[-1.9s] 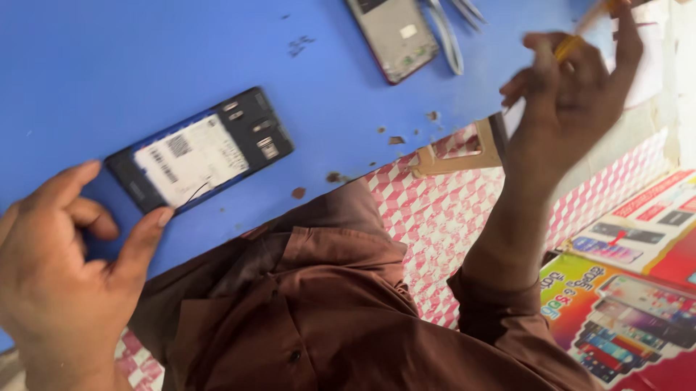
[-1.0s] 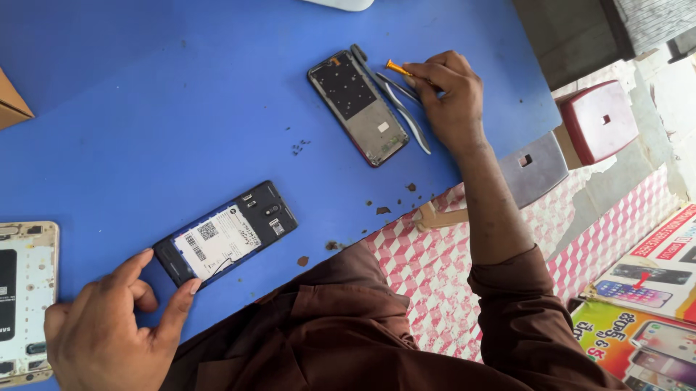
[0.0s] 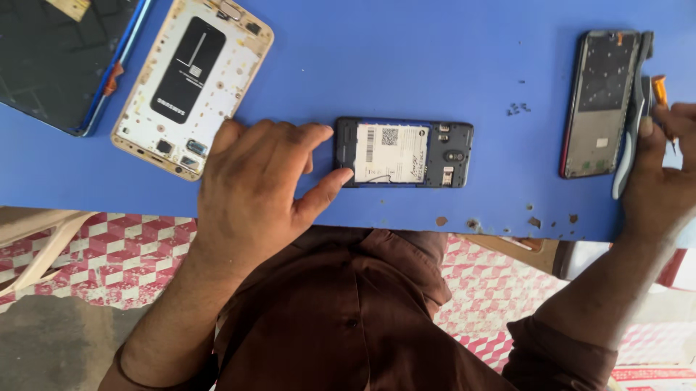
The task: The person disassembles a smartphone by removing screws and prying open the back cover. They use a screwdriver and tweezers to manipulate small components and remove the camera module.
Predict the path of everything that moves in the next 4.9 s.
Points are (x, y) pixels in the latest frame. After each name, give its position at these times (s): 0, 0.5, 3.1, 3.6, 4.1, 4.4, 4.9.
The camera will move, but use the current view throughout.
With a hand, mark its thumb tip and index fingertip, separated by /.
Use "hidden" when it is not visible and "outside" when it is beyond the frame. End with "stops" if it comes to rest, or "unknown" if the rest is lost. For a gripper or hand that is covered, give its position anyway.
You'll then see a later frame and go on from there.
orange-handled screwdriver: (663, 106) (658, 108) (642, 123) (591, 126) (612, 130) (636, 131) (636, 131)
metal tweezers: (646, 98) (646, 98) hidden (571, 157) (595, 166) (656, 172) (681, 148)
grey toothbrush: (634, 114) (634, 114) (634, 114) (634, 114) (634, 114) (658, 124) (659, 123)
left hand: (349, 173)/(323, 134) (349, 167)/(333, 133) (291, 182)/(285, 147) unknown
right hand: (643, 127)/(656, 108) (642, 128)/(650, 122) (663, 149)/(670, 136) (599, 151)/(613, 148) (610, 157)/(630, 139) (655, 158)/(665, 142) (659, 129)/(668, 129)

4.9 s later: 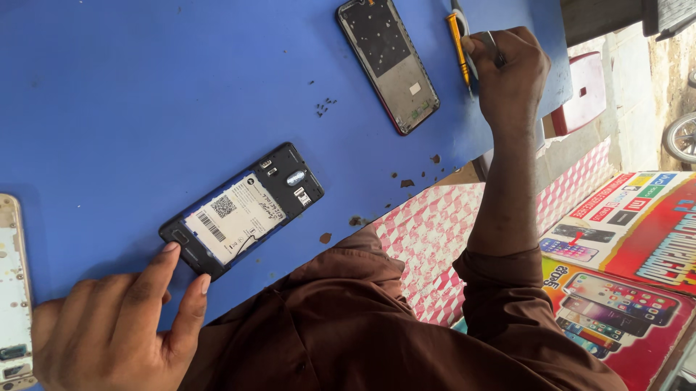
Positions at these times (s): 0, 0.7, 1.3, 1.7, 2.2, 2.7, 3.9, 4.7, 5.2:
metal tweezers: (494, 48) (506, 47) (464, 107) (418, 173) (366, 194) (322, 205) (192, 240) (145, 242) (163, 249)
grey toothbrush: (465, 38) (456, 17) stops
black smartphone with white label: (241, 212) (241, 212) (241, 212) (241, 212) (241, 212) (241, 212) (217, 197) (210, 201) (212, 208)
left hand: (199, 285)/(163, 255) (199, 286)/(162, 256) (207, 268)/(157, 244) (222, 287)/(130, 234) (219, 290)/(112, 226) (215, 301)/(120, 248) (136, 266)/(127, 262) (133, 277)/(117, 270) (146, 283)/(115, 267)
right hand: (468, 43)/(475, 40) (480, 37)/(488, 36) (534, 66)/(547, 32) (429, 179)/(410, 160) (365, 206)/(354, 188) (305, 220)/(310, 201) (146, 226)/(152, 219) (104, 243)/(95, 230) (119, 239)/(115, 234)

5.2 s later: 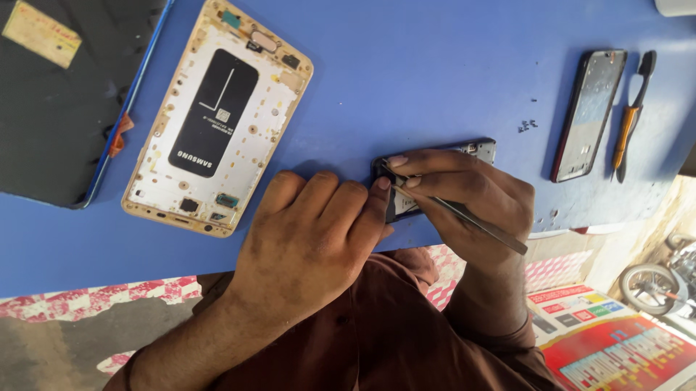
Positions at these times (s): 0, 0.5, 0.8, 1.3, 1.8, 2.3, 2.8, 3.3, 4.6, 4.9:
metal tweezers: (457, 212) (468, 195) (467, 194) (477, 218) (488, 194) (494, 190) (491, 179) (492, 167) (594, 206) (529, 230)
black smartphone with white label: (433, 180) (428, 188) (431, 193) (438, 204) (448, 200) (452, 193) (453, 194) (451, 197) (449, 198) (455, 197)
left hand: (391, 220)/(371, 194) (390, 225)/(373, 196) (387, 242)/(378, 205) (394, 258)/(388, 220) (402, 265)/(394, 216) (399, 245)/(393, 211) (401, 246)/(393, 211) (400, 247)/(391, 203) (400, 255)/(399, 198) (410, 254)/(429, 169)
right hand: (400, 178)/(419, 177) (410, 177)/(437, 164) (415, 187)/(439, 180) (433, 198)/(465, 178) (446, 185)/(461, 187) (458, 185)/(466, 174) (458, 175)/(465, 167) (455, 171)/(461, 160) (561, 199)/(561, 189) (498, 220)/(502, 215)

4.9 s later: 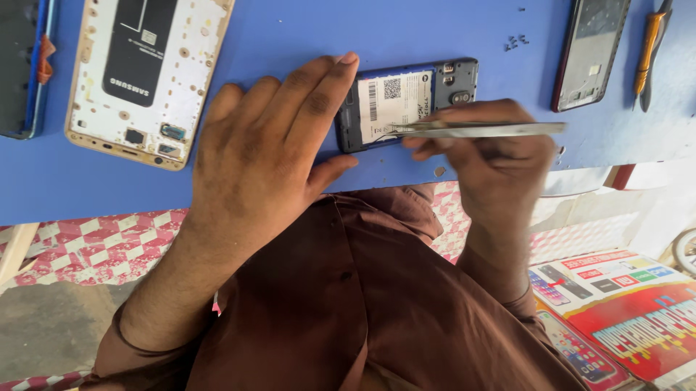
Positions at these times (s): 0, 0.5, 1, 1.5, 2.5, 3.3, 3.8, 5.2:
metal tweezers: (478, 130) (453, 126) (434, 190) (434, 203) (473, 188) (471, 64) (441, 54) (532, 50)
black smartphone with white label: (406, 105) (408, 106) (412, 110) (419, 133) (418, 129) (386, 76) (387, 52) (399, 51)
left hand: (356, 167)/(345, 55) (359, 159)/(352, 70) (361, 161)/(344, 109) (366, 174)/(348, 126) (361, 186)/(351, 111) (356, 142)/(325, 42) (354, 122)/(331, 6) (353, 115)/(349, 18)
right hand: (446, 123)/(450, 116) (423, 131)/(418, 118) (415, 177)/(428, 177) (418, 190)/(431, 189) (444, 177)/(464, 169) (457, 63)/(480, 39) (421, 45)/(456, 27) (585, 52)/(563, 44)

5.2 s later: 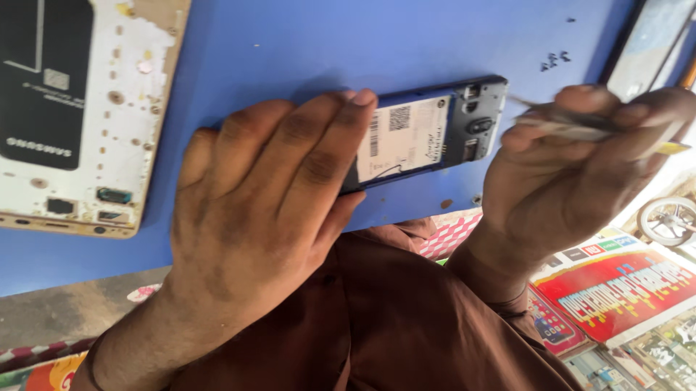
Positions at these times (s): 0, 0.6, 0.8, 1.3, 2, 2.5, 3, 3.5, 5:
metal tweezers: (582, 125) (617, 210) (617, 200) (607, 188) (545, 182) (544, 187) (555, 184) (533, 202) (603, 172)
black smartphone with white label: (422, 134) (430, 155) (439, 152) (450, 131) (432, 120) (431, 109) (426, 109) (423, 107) (403, 114)
left hand: (355, 191)/(360, 99) (365, 200)/(372, 136) (380, 200)/(369, 131) (395, 181)/(363, 112) (375, 173)/(358, 114) (375, 150)/(362, 101) (374, 151)/(363, 100) (377, 146)/(355, 103) (344, 131)/(341, 103)
right hand: (650, 146)/(623, 129) (632, 237)/(623, 199) (608, 208)/(620, 190) (600, 184)/(621, 171) (488, 165)/(546, 163) (489, 168)/(542, 167) (494, 154)/(538, 165) (461, 163)/(510, 160) (550, 148)/(575, 149)

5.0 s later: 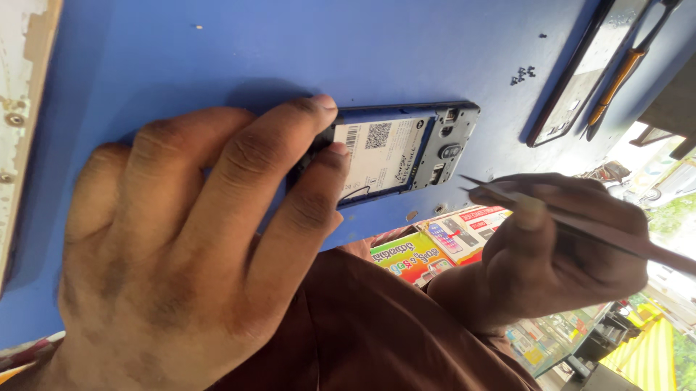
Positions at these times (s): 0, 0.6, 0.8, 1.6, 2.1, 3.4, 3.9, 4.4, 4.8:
orange-handled screwdriver: (613, 90) (613, 90) (613, 90) (613, 90) (613, 90) (613, 90) (613, 90) (583, 118) (587, 139)
metal tweezers: (582, 226) (519, 223) (506, 214) (576, 133) (568, 106) (533, 74) stops
grey toothbrush: (636, 60) (636, 60) (636, 60) (636, 60) (636, 60) (636, 60) (636, 60) (601, 94) (614, 123)
black smartphone with white label: (386, 154) (375, 171) (376, 176) (407, 183) (395, 180) (391, 187) (384, 198) stops
left hand: (319, 174)/(315, 140) (324, 225)/(322, 174) (330, 226)/(337, 178) (366, 233)/(392, 188) (356, 238)/(365, 184) (348, 247)/(358, 197) (379, 286)/(385, 258) outside outside
right hand: (532, 196)/(546, 192) (527, 211)/(539, 204) (523, 204)/(533, 200) (602, 134)/(632, 136) (591, 120)/(632, 109) (621, 126)/(653, 112) (617, 121)/(644, 113) (587, 128)/(606, 125) (584, 156)/(600, 159)

